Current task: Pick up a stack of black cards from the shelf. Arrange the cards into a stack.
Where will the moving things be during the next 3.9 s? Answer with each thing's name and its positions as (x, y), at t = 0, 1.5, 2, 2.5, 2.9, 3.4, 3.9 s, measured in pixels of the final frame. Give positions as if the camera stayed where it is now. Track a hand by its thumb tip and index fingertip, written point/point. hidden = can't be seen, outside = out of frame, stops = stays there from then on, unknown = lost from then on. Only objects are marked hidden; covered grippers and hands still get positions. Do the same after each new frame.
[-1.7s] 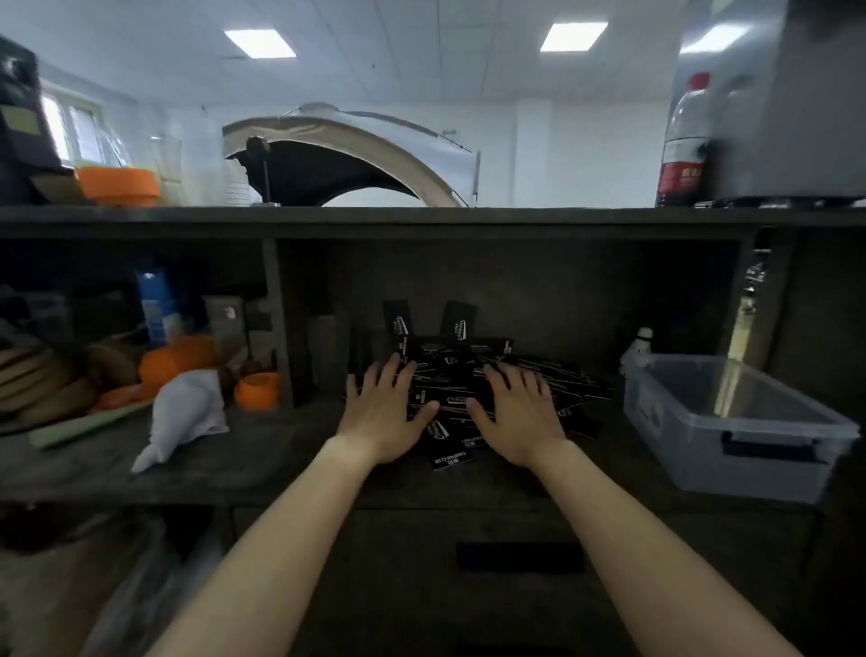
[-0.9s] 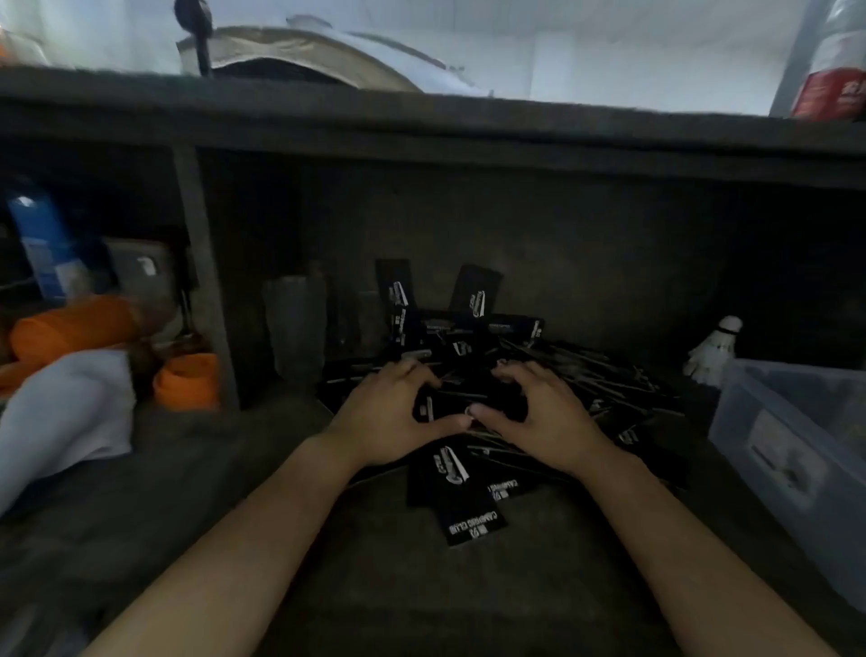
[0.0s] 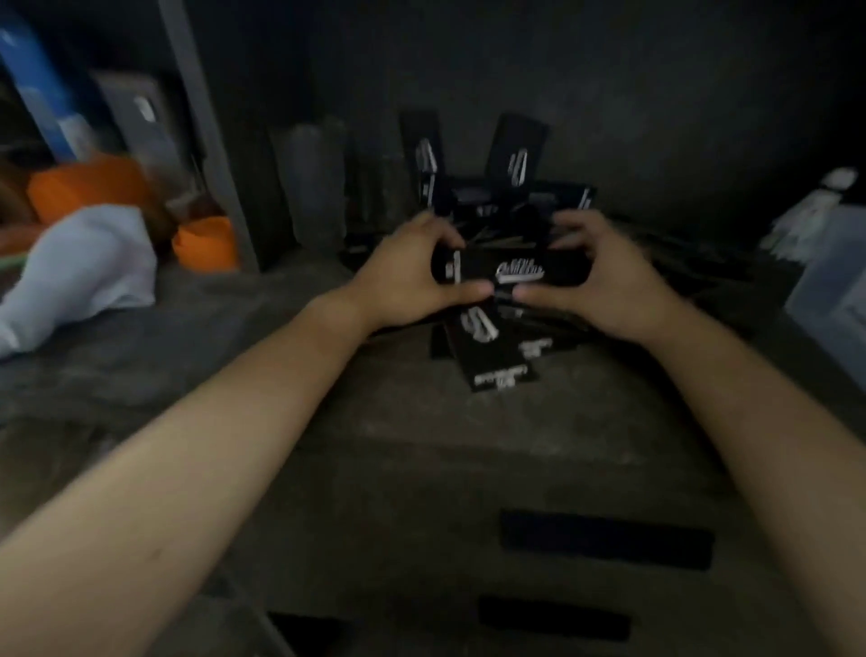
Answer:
stack of black cards: (511, 268) (589, 216) (592, 199) (578, 198) (559, 198) (576, 184) (576, 192)
left hand: (490, 290)/(460, 252) (471, 262)/(457, 245) (449, 242)/(464, 228) (488, 243)/(470, 212) (444, 227)/(471, 214) (499, 234)/(527, 207) (474, 218)/(493, 189)
right hand: (515, 299)/(549, 223) (606, 230)/(616, 219) (610, 213)/(612, 199) (596, 216)/(596, 201) (578, 215)/(565, 201) (585, 194)/(559, 196) (600, 206)/(613, 196)

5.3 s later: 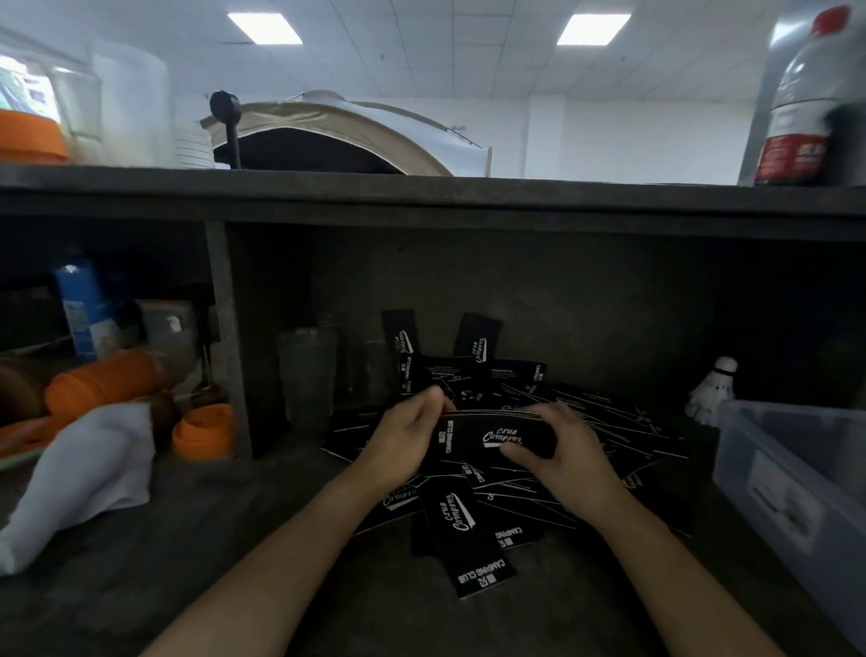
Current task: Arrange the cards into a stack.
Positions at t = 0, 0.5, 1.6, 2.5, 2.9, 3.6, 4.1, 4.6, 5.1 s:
stack of black cards: (494, 436) (545, 396) (486, 441) (526, 392) (505, 391) (494, 401) (476, 446) (473, 447) (490, 430)
left hand: (444, 388)/(460, 422) (434, 430)/(417, 408) (437, 389)/(459, 403) (424, 417)/(413, 408) (450, 413)/(458, 416) (415, 388)/(427, 378) (439, 365)/(439, 368) (430, 366)/(430, 370) (403, 402)/(384, 395)
right hand: (503, 450)/(513, 416) (550, 405)/(560, 398) (490, 455)/(494, 428) (537, 403)/(536, 396) (520, 407)/(513, 401) (513, 414)/(519, 405) (484, 456)/(480, 416) (478, 454)/(482, 424) (499, 446)/(499, 413)

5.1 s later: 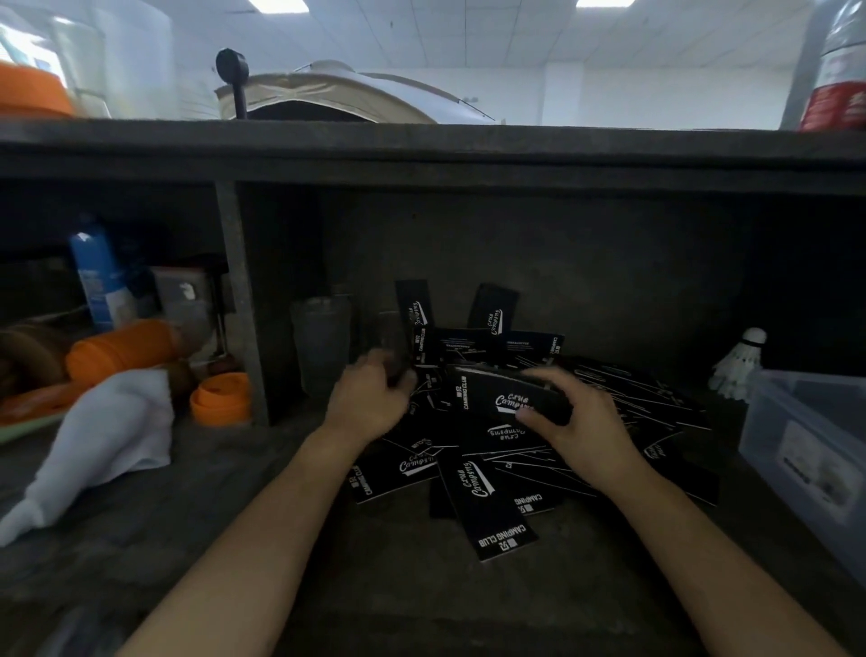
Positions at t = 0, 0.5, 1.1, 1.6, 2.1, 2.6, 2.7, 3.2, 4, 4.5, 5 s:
stack of black cards: (507, 398) (516, 374) (491, 415) (530, 376) (506, 393) (505, 393) (499, 398) (491, 420) (576, 351) (558, 341) (540, 358)
black card with white lettering: (399, 467) (399, 467) (399, 467) (399, 467) (404, 450) (397, 455) (352, 489) stops
left hand: (418, 371)/(398, 365) (400, 410)/(381, 383) (461, 371)/(469, 382) (412, 461)/(422, 416) (380, 432)/(381, 393) (368, 387)/(355, 364) (379, 349)/(383, 329) (469, 362)/(466, 394) (490, 456)/(480, 399) (427, 371)/(436, 359) (455, 384)/(460, 355)
right hand: (516, 415)/(517, 381) (526, 398)/(532, 386) (496, 430)/(507, 385) (534, 391)/(542, 374) (516, 405)/(520, 389) (515, 405)/(519, 389) (511, 410)/(511, 390) (497, 427)/(500, 401) (587, 355)/(603, 340) (571, 348)/(559, 341) (555, 363)/(547, 358)

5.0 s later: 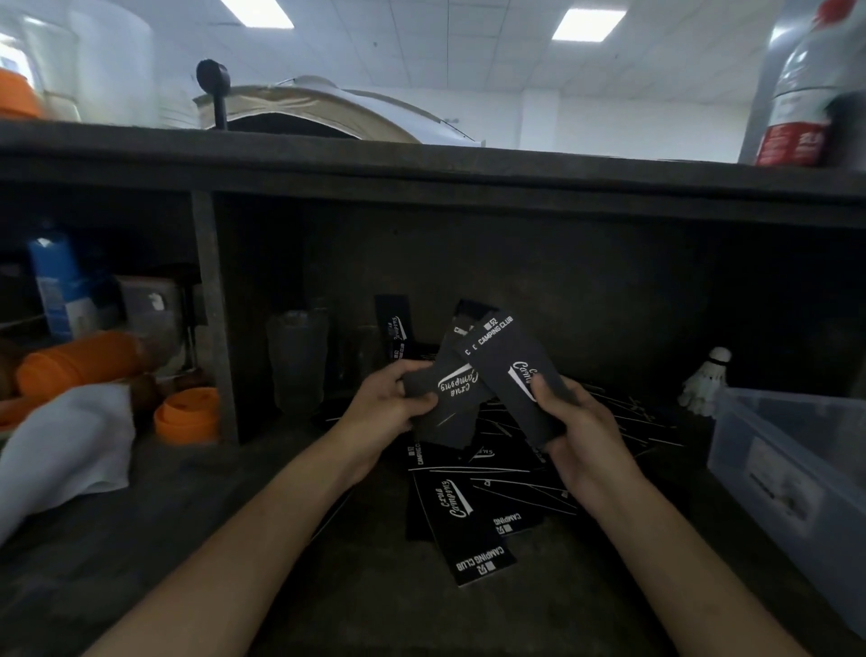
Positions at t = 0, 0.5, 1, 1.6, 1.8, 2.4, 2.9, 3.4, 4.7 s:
stack of black cards: (518, 375) (483, 432) (475, 439) (476, 439) (478, 439) (501, 405) (491, 396) (479, 440) (521, 447)
left hand: (434, 401)/(439, 371) (418, 382)/(441, 389) (417, 401)/(437, 392) (407, 399)/(418, 397) (371, 363)/(387, 364) (397, 377)/(405, 380) (386, 350)/(393, 339) (433, 396)/(451, 388) (535, 411)/(535, 417)
right hand: (533, 381)/(526, 375) (490, 441)/(503, 409) (481, 457)/(495, 405) (485, 459)/(494, 409) (486, 457)/(494, 423) (501, 422)/(506, 411) (504, 422)/(525, 405) (484, 455)/(510, 402) (499, 470)/(505, 438)

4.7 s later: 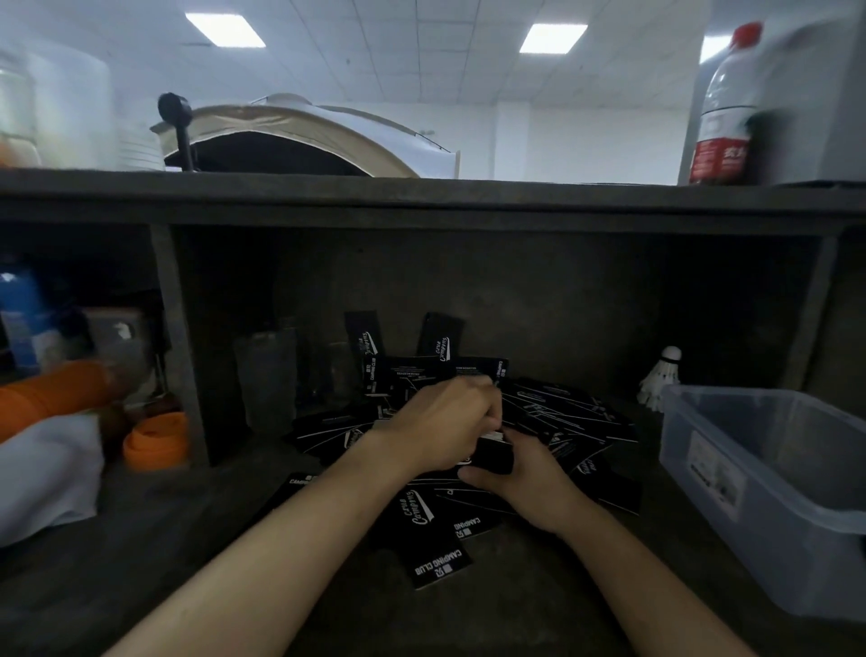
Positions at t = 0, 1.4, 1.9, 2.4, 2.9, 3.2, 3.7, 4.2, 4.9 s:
stack of black cards: (480, 452) (452, 451) (463, 421) (464, 450) (516, 410) (510, 404) (478, 420) (460, 439) (495, 413)
black card with white lettering: (281, 499) (256, 542) (360, 394) hidden hidden hidden hidden hidden hidden
black card with white lettering: hidden hidden hidden hidden (427, 457) (401, 429) (352, 396) hidden hidden
left hand: (492, 417)/(492, 423) (310, 531)/(290, 481) (360, 405)/(360, 390) (430, 412)/(440, 406) (425, 477)/(399, 425) (383, 431)/(367, 378) (326, 394)/(304, 376) (378, 387)/(396, 394) (405, 535)/(372, 442)
right hand: (461, 476)/(468, 445) (464, 463)/(479, 434) (476, 439)/(486, 424) (468, 466)/(483, 426) (518, 421)/(544, 404) (514, 416)/(539, 399) (483, 439)/(499, 412) (475, 453)/(495, 428) (498, 426)/(514, 408)

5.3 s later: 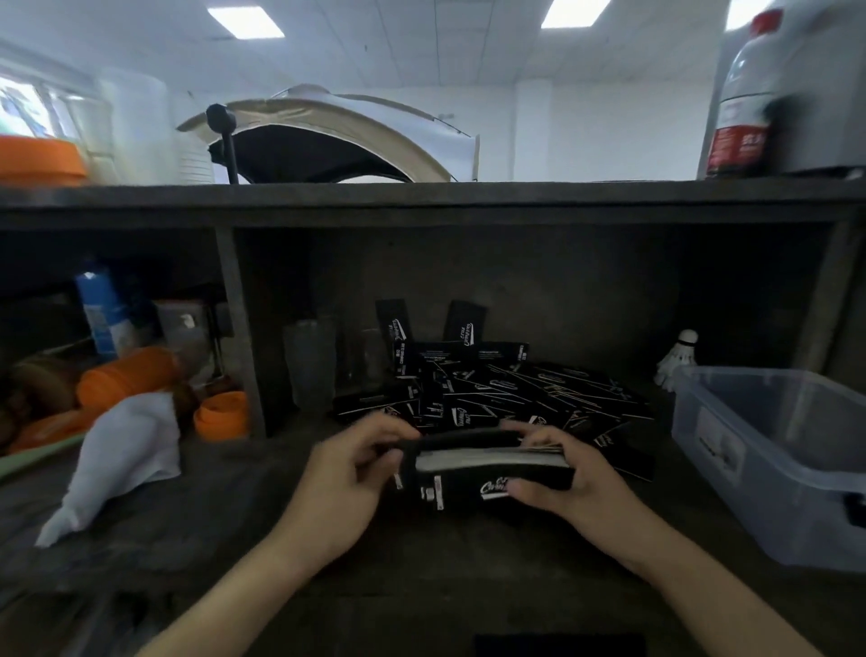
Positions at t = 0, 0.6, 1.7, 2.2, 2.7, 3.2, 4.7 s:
stack of black cards: (490, 475) (520, 496) (512, 473) (541, 438) (505, 474) (499, 475) (514, 482)
black card with white lettering: hidden hidden (382, 382) (361, 380) (386, 381) (395, 386) hidden
left hand: (397, 450)/(420, 437) (472, 409)/(430, 409) (407, 420)/(402, 398) (387, 414)/(380, 393) (397, 421)/(400, 398) (407, 430)/(412, 400) (475, 429)/(480, 424)
right hand: (508, 492)/(517, 465) (531, 510)/(536, 480) (521, 493)/(530, 467) (550, 460)/(554, 430) (515, 483)/(507, 459) (506, 497)/(526, 412) (520, 504)/(541, 416)

